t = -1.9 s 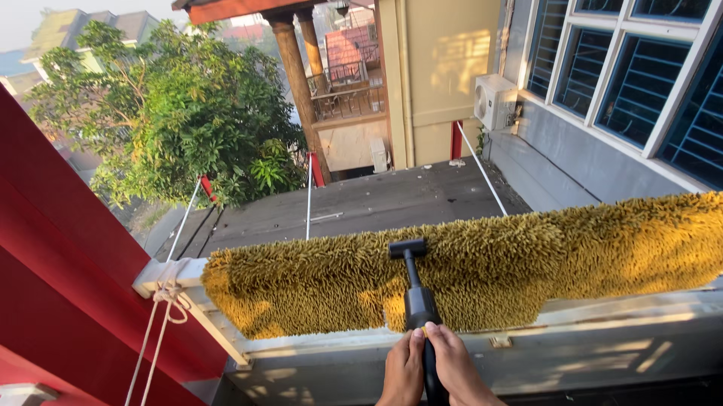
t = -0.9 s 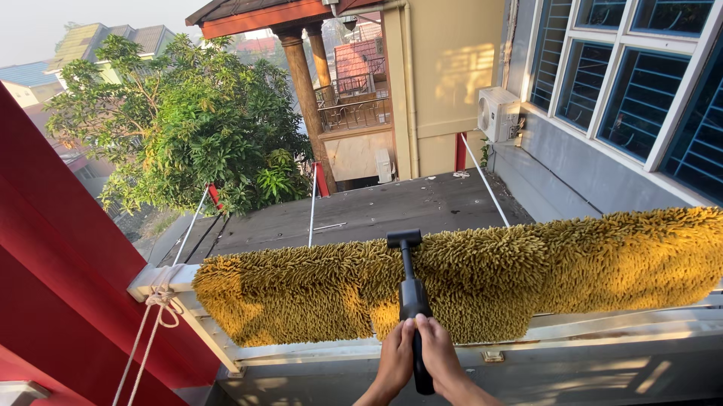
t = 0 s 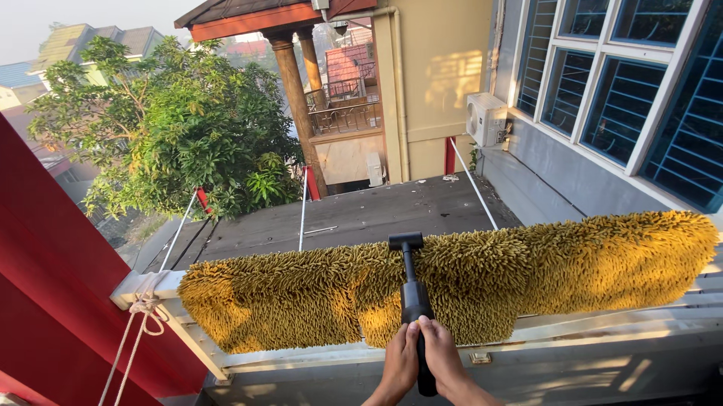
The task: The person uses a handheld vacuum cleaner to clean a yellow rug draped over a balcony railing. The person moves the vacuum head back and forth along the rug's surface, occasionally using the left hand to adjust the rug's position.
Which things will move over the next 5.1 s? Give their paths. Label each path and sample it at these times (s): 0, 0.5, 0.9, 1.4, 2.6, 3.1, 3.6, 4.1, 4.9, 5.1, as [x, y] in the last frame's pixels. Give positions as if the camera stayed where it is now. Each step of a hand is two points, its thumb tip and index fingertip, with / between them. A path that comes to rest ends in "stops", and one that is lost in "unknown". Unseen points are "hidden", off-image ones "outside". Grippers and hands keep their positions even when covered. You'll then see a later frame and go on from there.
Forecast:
black handheld vacuum cleaner: [416, 301] [421, 315] [423, 299] [436, 313] [454, 298] [471, 293] [478, 295] [485, 299] [502, 291] [509, 310]
left hand: [413, 328]/[416, 339] [421, 343]/[422, 355] [421, 325]/[426, 338] [433, 341]/[436, 342] [450, 324]/[459, 334] [469, 320]/[478, 334] [482, 320]/[485, 333] [488, 323]/[491, 332] [506, 314]/[510, 330] [517, 335]/[515, 341]
right hand: [425, 320]/[415, 332] [433, 339]/[422, 349] [433, 319]/[423, 332] [445, 336]/[436, 346] [462, 319]/[453, 333] [482, 316]/[471, 329] [491, 315]/[482, 330] [495, 318]/[487, 332] [514, 312]/[502, 325] [522, 327]/[509, 335]

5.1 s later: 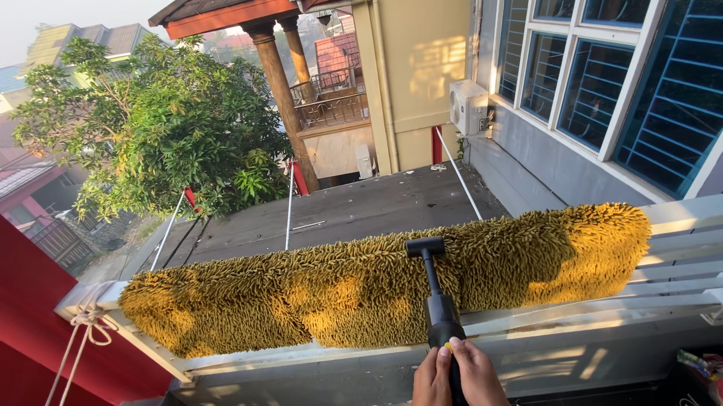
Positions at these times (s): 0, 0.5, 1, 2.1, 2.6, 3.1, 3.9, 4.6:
black handheld vacuum cleaner: [442, 318] [446, 316] [449, 308] [477, 303] [485, 311] [488, 310] [507, 311] [509, 289]
left hand: [442, 344]/[445, 349] [448, 343]/[453, 343] [447, 335]/[453, 340] [478, 332]/[483, 332] [486, 339]/[489, 340] [493, 338]/[495, 340] [518, 338]/[518, 339] [520, 315]/[526, 326]
right hand: [453, 335]/[443, 343] [459, 334]/[451, 343] [462, 329]/[452, 338] [489, 324]/[479, 336] [495, 331]/[486, 340] [500, 329]/[492, 340] [522, 332]/[513, 337] [525, 310]/[515, 323]

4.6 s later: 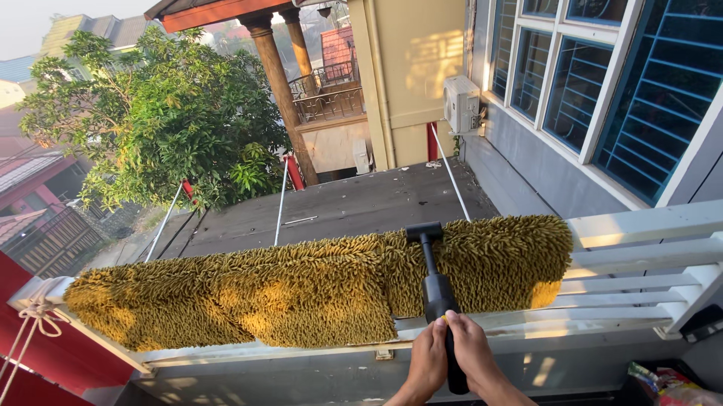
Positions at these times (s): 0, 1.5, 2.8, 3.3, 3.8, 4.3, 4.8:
black handheld vacuum cleaner: [438, 297] [469, 314] [496, 307] [498, 302] [525, 289] [527, 294] [488, 311]
shaggy yellow rug: [480, 266] [480, 266] [474, 271] [467, 286] [480, 272] [474, 290] [467, 276]
left hand: [439, 323]/[448, 334] [497, 334]/[503, 357] [399, 264]/[402, 277] [405, 290]/[405, 300] [476, 267]/[473, 263] [462, 301]/[463, 292] [368, 272]/[350, 275]
right hand: [453, 317]/[446, 329] [496, 326]/[486, 340] [535, 328]/[528, 340] [545, 319]/[534, 330] [572, 306]/[563, 317] [575, 305]/[566, 322] [519, 338]/[516, 340]

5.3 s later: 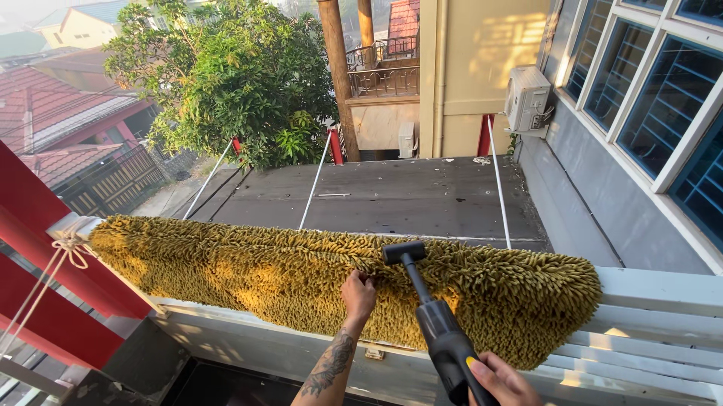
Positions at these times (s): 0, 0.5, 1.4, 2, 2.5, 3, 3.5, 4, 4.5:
black handheld vacuum cleaner: [441, 329] [400, 301] [388, 300] [397, 306] [401, 311] [410, 318] [416, 328] [419, 339] [416, 324]
left hand: [369, 279]/[366, 279] [368, 292]/[366, 278] [381, 315]/[386, 334] [386, 318]/[399, 330] [395, 329]/[401, 346] [402, 350]/[405, 361] [413, 365]/[413, 362] [414, 370]/[418, 364] [373, 296]/[368, 296]
right hand: [474, 361]/[470, 368] [411, 320]/[410, 336] [397, 321]/[387, 332] [404, 322]/[392, 327] [412, 330]/[399, 334] [418, 344]/[408, 351] [428, 357]/[421, 360] [432, 366]/[422, 365] [431, 346]/[414, 355]

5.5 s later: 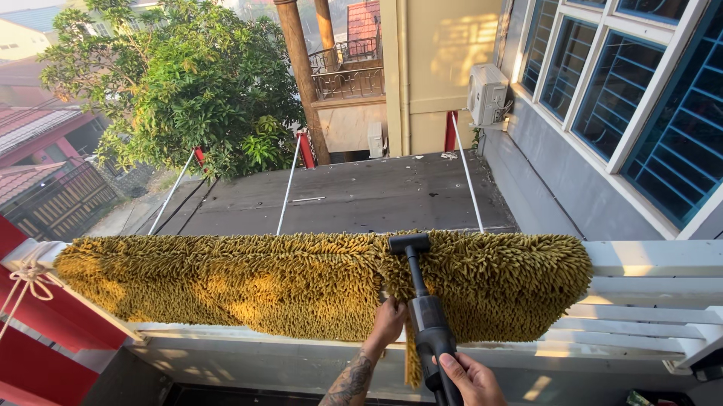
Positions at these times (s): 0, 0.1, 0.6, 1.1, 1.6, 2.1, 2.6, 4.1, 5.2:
black handheld vacuum cleaner: [429, 325] [431, 328] [423, 321] [408, 339] [409, 351] [388, 338] [360, 322] [338, 307] [294, 322]
left hand: [403, 301]/[399, 304] [392, 302]/[385, 292] [389, 317]/[384, 319] [398, 372]/[402, 386] [397, 384]/[404, 398] [391, 385]/[395, 391] [369, 366]/[367, 367] [344, 336]/[345, 353] [288, 348]/[286, 363]
right hand: [447, 355]/[438, 361] [448, 358]/[439, 364] [439, 343]/[425, 356] [424, 365]/[414, 376] [419, 378]/[409, 388] [403, 359]/[391, 375] [383, 341]/[372, 347] [367, 319]/[358, 327] [322, 337]/[320, 337]

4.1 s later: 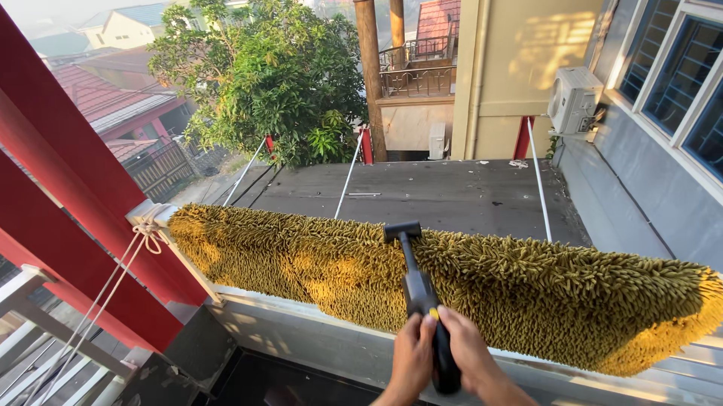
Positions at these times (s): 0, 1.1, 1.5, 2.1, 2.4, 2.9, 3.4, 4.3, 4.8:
black handheld vacuum cleaner: [420, 294] [374, 302] [363, 307] [354, 290] [346, 293] [335, 284] [340, 290] [336, 280] [325, 281]
left hand: [429, 322]/[427, 339] [372, 324]/[368, 337] [361, 332]/[359, 345] [349, 320]/[347, 333] [341, 321]/[342, 332] [330, 310]/[327, 323] [339, 314]/[335, 328] [336, 302]/[334, 316] [324, 303]/[321, 316]
right hand: [446, 312]/[435, 318] [398, 321]/[394, 321] [384, 321]/[377, 321] [375, 313]/[373, 314] [366, 309]/[363, 308] [356, 307]/[350, 309] [366, 307]/[359, 313] [360, 295]/[353, 299] [352, 303]/[347, 306]

